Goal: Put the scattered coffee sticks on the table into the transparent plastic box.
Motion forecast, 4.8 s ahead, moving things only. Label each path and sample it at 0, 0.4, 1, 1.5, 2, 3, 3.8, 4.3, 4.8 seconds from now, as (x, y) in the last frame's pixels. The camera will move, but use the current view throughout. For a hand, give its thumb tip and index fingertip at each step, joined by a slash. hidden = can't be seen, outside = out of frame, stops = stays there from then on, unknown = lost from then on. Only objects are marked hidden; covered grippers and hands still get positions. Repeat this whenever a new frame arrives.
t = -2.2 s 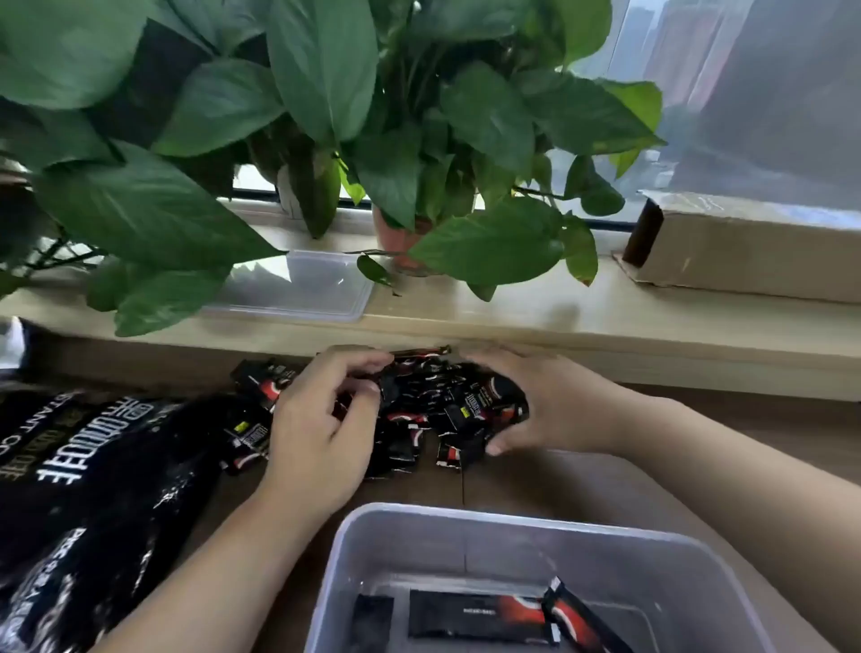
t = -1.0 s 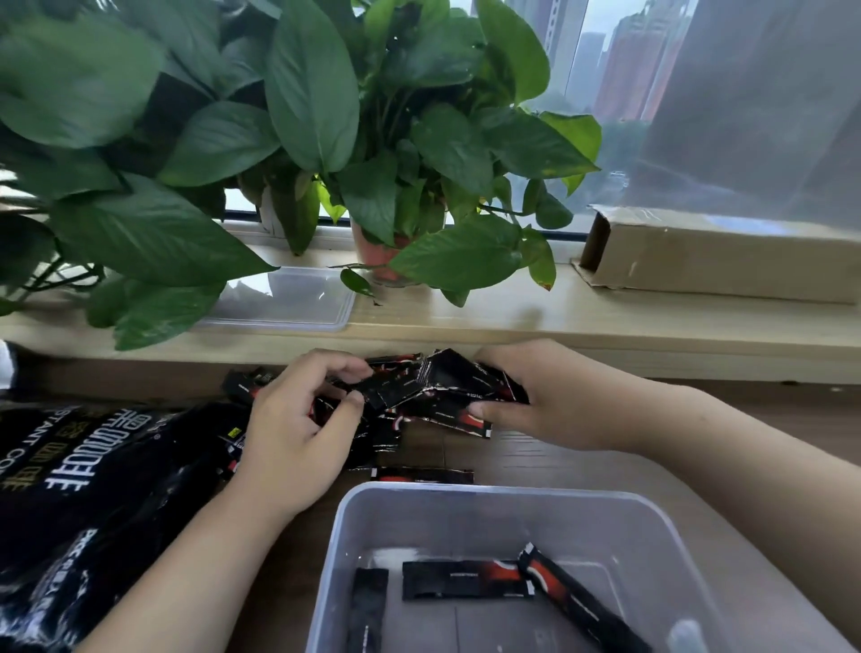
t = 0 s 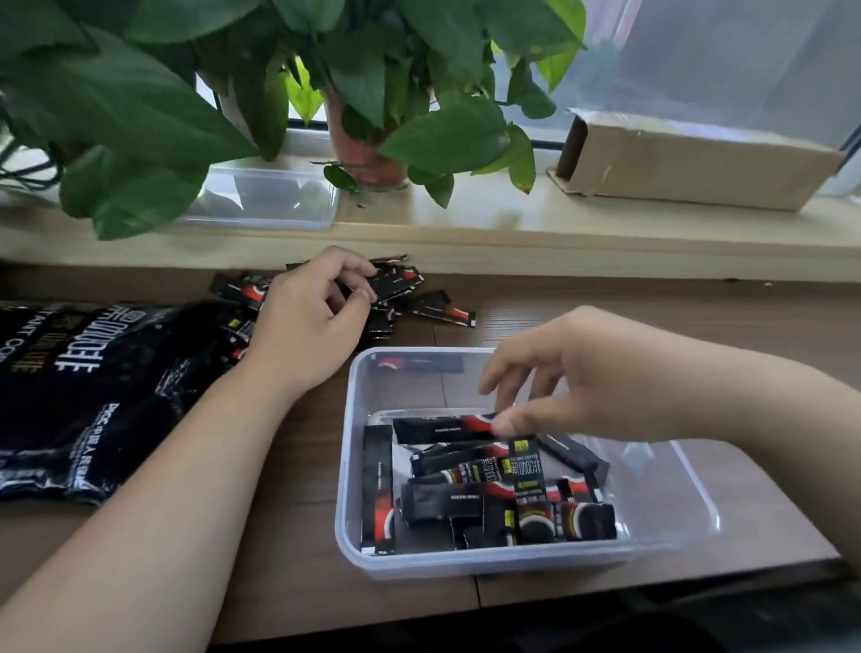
handful of black coffee sticks: (504, 487) (477, 496) (492, 493) (503, 453) hidden hidden hidden hidden hidden
handful of black coffee sticks: hidden hidden hidden (370, 282) (360, 287) (396, 234) (492, 449) (507, 477) hidden
left hand: (359, 291)/(375, 273) (369, 294)/(391, 280) (433, 351)/(438, 347) (366, 309)/(349, 271) (346, 327)/(352, 276) (300, 246)/(304, 225) (459, 406)/(472, 373) (291, 373)/(306, 368) (368, 396)/(332, 324)
right hand: (489, 430)/(476, 395) (488, 509)/(519, 445) (476, 475)/(495, 433) (458, 305)/(449, 266) (389, 301)/(351, 263) (443, 235)/(457, 249) (557, 478)/(546, 418) (559, 392)/(543, 383) (441, 357)/(430, 274)

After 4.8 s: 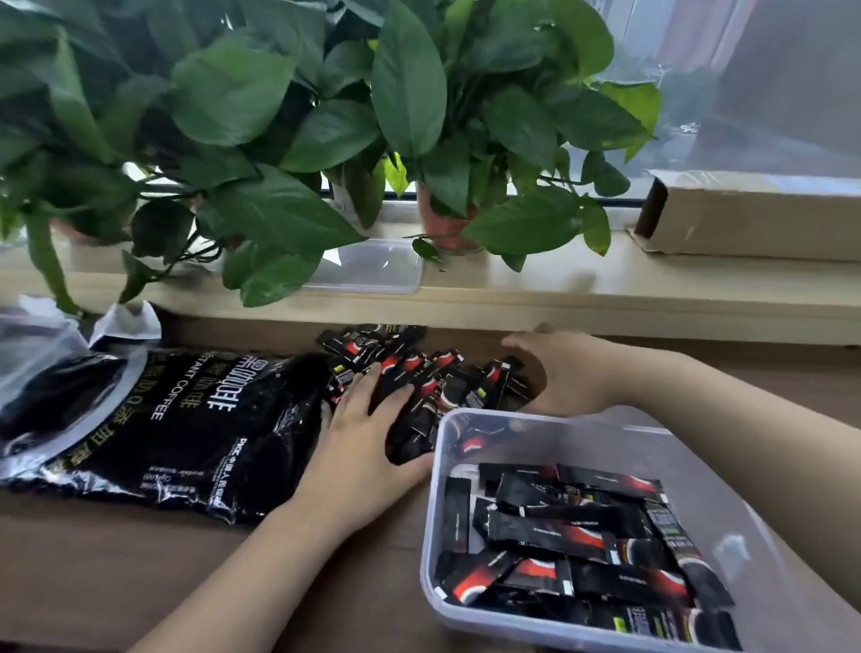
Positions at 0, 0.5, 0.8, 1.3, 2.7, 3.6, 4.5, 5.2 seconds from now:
handful of black coffee sticks: (444, 390) (464, 365) (456, 369) (462, 353) (574, 529) hidden hidden hidden
few black coffee sticks: hidden hidden hidden hidden (483, 397) (460, 388) (613, 539) hidden
handful of black coffee sticks: hidden hidden hidden hidden (410, 344) (410, 344) (437, 361) (427, 365)
left hand: (442, 453)/(413, 381) (431, 388)/(428, 349) (419, 377)/(425, 348) (413, 361)/(421, 332) (455, 457)/(428, 386) (436, 400)/(429, 365) (403, 370)/(417, 354) (415, 402)/(402, 368)
right hand: (510, 420)/(502, 337) (494, 413)/(480, 322) (476, 390)/(466, 349) (521, 347)/(505, 352) (595, 413)/(580, 397) (496, 401)/(494, 379) (663, 505)/(623, 447) (597, 434)/(571, 404)

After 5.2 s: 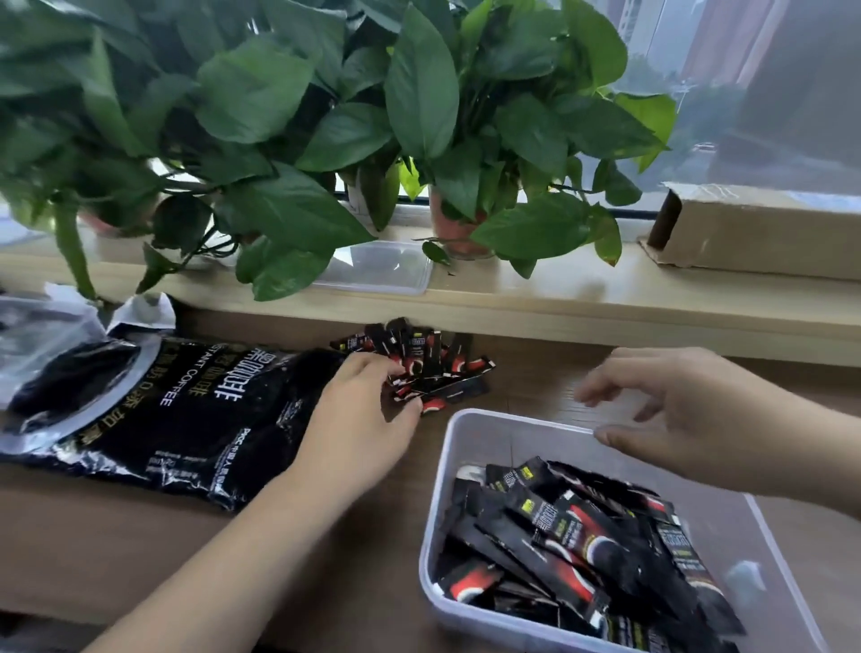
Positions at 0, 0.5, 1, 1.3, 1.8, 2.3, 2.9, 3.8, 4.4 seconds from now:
handful of black coffee sticks: (430, 366) (437, 352) (457, 375) (456, 376) (494, 350) (615, 467) (562, 496) stops
pair of black coffee sticks: hidden hidden (442, 350) (442, 350) (442, 350) (442, 350) (447, 352) (457, 357) (621, 502)
left hand: (416, 401)/(404, 367) (458, 374)/(389, 317) (450, 395)/(452, 347) (438, 377)/(449, 350) (466, 359)/(480, 339) (591, 492)/(583, 474) (543, 420)/(555, 390) (432, 372)/(427, 339) (403, 378)/(409, 362)
right hand: (595, 439)/(571, 409) (503, 400)/(472, 322) (465, 382)/(449, 350) (470, 369)/(458, 361) (528, 358)/(540, 364) (657, 536)/(659, 499) (666, 575)/(637, 513) (480, 360)/(487, 356) (656, 508)/(640, 466)

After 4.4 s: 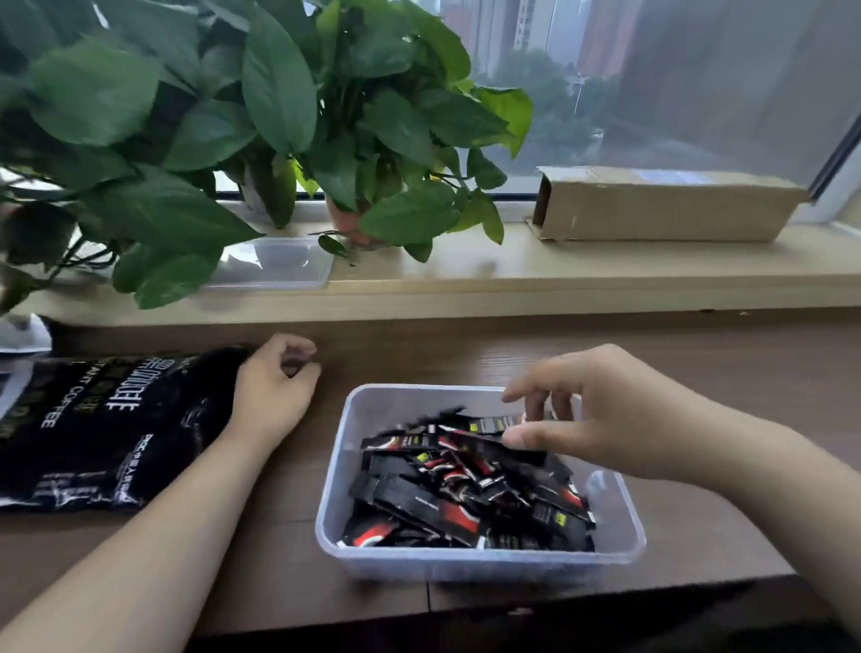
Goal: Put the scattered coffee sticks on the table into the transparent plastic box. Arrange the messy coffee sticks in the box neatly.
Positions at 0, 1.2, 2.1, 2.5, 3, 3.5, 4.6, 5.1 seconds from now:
transparent plastic box: (478, 482) (478, 482) (478, 482) (478, 482) (478, 482) (442, 482) (377, 496) (377, 496)
left hand: (310, 368)/(314, 352) (460, 504)/(425, 392) (456, 512)/(421, 389) (453, 516)/(423, 385) (426, 533)/(423, 369) (331, 436)/(358, 395) unknown
right hand: (505, 434)/(502, 407) (498, 515)/(499, 390) (488, 514)/(502, 380) (480, 486)/(494, 374) (473, 451)/(484, 354) (399, 483)/(402, 418) (408, 452)/(400, 406) (434, 432)/(435, 423)

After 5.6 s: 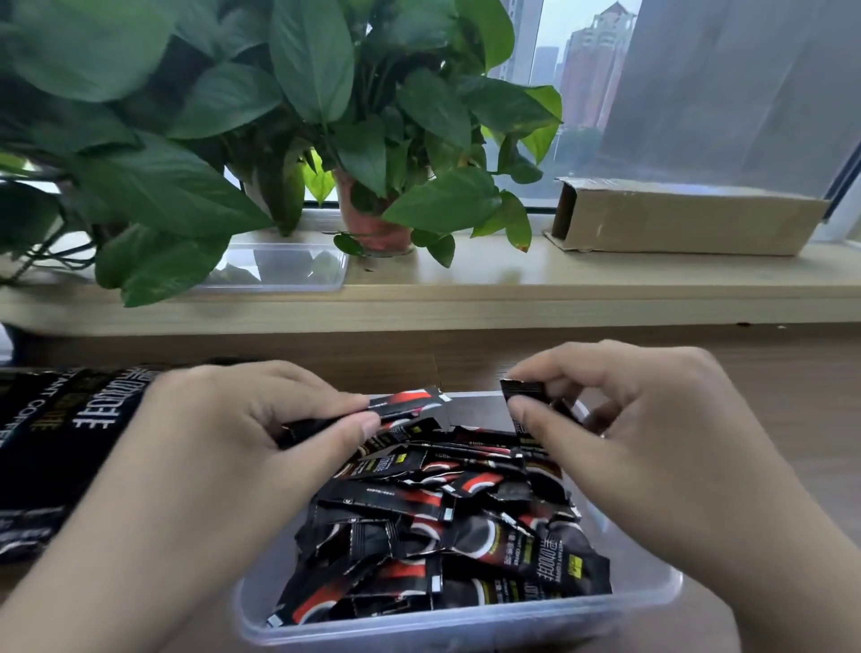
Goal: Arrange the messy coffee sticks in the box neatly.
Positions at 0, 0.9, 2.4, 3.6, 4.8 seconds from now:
stack of black coffee sticks: (363, 415) (439, 382) (350, 388) (256, 384) (297, 430)
black coffee stick: (535, 401) (488, 382) hidden hidden hidden
left hand: (413, 431)/(387, 419) (442, 376)/(446, 372) (323, 361)/(329, 338) (260, 367)/(288, 369) (313, 415)/(325, 424)
right hand: (518, 412)/(507, 391) (475, 385)/(498, 391) (375, 441)/(377, 403) (392, 420)/(377, 405) (408, 426)/(411, 419)

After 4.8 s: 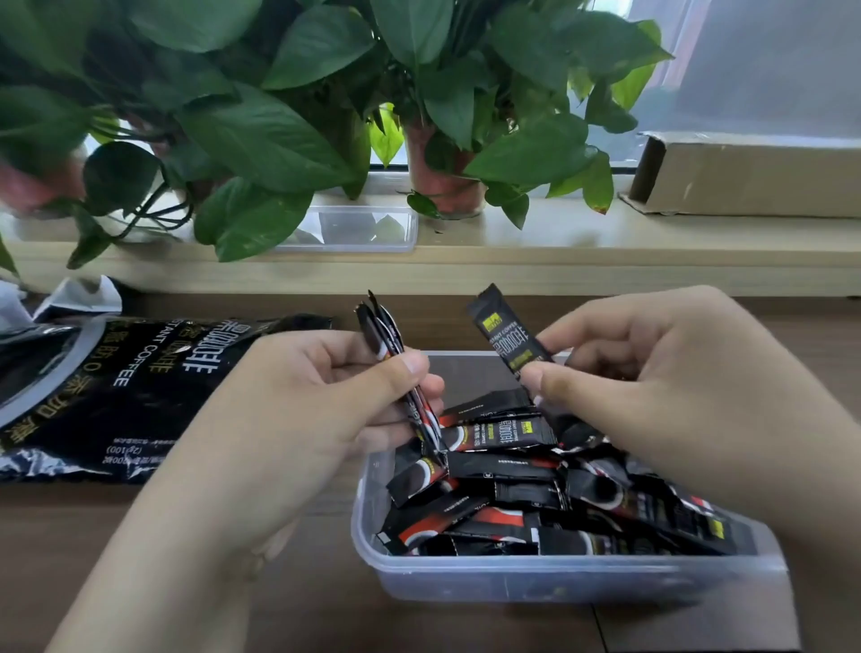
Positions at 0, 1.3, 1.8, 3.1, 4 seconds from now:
black coffee stick: hidden (616, 433) (600, 422) hidden hidden
left hand: (424, 362)/(431, 372) (431, 361)/(429, 373) (433, 354)/(433, 374) (407, 355)/(415, 377) (424, 352)/(431, 366)
right hand: (525, 375)/(525, 369) (658, 443)/(652, 415) (601, 410)/(580, 418) (476, 458)/(442, 399) (493, 392)/(481, 385)

